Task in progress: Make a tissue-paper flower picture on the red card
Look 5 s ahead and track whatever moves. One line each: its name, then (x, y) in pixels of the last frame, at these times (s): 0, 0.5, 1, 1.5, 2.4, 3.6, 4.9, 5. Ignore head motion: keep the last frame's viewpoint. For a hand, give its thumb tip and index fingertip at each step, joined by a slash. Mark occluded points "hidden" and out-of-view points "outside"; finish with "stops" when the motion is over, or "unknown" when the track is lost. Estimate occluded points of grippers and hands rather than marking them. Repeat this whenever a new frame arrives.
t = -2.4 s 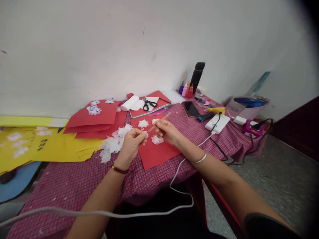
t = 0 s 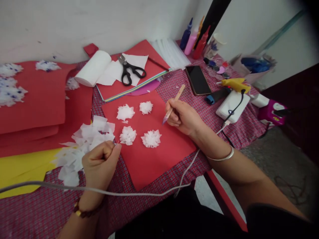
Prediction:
flat wooden craft stick: (174, 104) (174, 105) (168, 107) (168, 107) (172, 100) (166, 109) (155, 114) (154, 114)
right hand: (169, 99)/(169, 109) (166, 102)/(165, 113) (163, 107)/(165, 113) (169, 99)/(167, 108) (165, 97)/(158, 95) (170, 101)/(171, 104) (164, 110)/(159, 108) (162, 114)/(156, 109)

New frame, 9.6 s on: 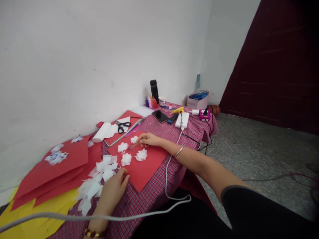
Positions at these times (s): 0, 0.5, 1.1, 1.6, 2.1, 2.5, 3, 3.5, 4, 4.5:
flat wooden craft stick: (136, 143) (136, 143) (138, 142) (138, 142) (138, 141) (140, 141) (136, 139) (138, 137) (149, 135) (149, 136)
left hand: (126, 176)/(126, 177) (127, 176)/(126, 177) (130, 177)/(128, 174) (130, 177)/(127, 174) (129, 176)/(127, 176) (131, 177)/(132, 184) (120, 181)/(119, 191) (127, 192)/(134, 201) (128, 191)/(131, 200) (134, 189)/(134, 194)
right hand: (139, 143)/(137, 143) (139, 142)/(137, 142) (141, 140)/(140, 140) (140, 140)/(141, 140) (139, 140)/(140, 140) (142, 138)/(141, 138) (140, 129)/(141, 135) (143, 129)/(143, 133) (156, 141)/(150, 139) (162, 150)/(156, 147)

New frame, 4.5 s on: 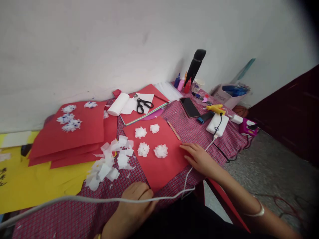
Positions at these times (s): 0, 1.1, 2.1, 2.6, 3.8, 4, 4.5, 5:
red and black pencil: (161, 99) (157, 94) (160, 124) (159, 129) (156, 130) (157, 129) (157, 132) (157, 132)
left hand: (154, 194)/(153, 199) (170, 190)/(169, 186) (164, 198)/(171, 184) stops
right hand: (185, 154)/(179, 147) (158, 98)/(156, 94) (152, 129)/(154, 130) (158, 127)/(157, 129) (156, 129)/(155, 131) (156, 128)/(156, 130) (156, 130)/(156, 132) (155, 131)/(155, 133)

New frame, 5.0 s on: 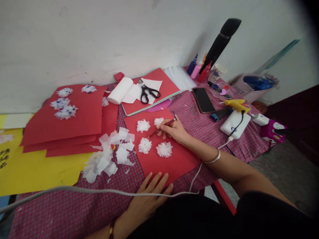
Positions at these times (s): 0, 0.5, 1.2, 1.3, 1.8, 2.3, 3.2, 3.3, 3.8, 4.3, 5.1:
red and black pencil: (161, 128) (161, 127) (161, 127) (163, 125) (161, 127) (164, 126) (167, 130) (167, 131) (167, 131) (172, 127) (184, 141)
right hand: (159, 126)/(160, 129) (160, 124)/(160, 128) (160, 123)/(160, 126) (160, 122)/(160, 125) (159, 123)/(160, 126) (163, 123)/(163, 126) (163, 131)/(163, 133) (163, 130)/(164, 133) (163, 131)/(163, 133) (170, 124)/(170, 127) (181, 137)/(182, 141)

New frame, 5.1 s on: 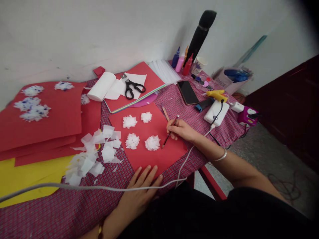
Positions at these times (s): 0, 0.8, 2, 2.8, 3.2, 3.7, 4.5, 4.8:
red and black pencil: (170, 132) (189, 132) (217, 136) (202, 140) (170, 123) (164, 127) (161, 133) (160, 134)
left hand: (155, 189)/(162, 177) (157, 192)/(162, 177) stops
right hand: (166, 129)/(168, 133) (185, 132)/(188, 134) (203, 139)/(201, 141) (192, 146)/(194, 149) (171, 122)/(166, 123) (164, 126)/(160, 127) (162, 133)/(156, 134) (161, 134)/(155, 135)

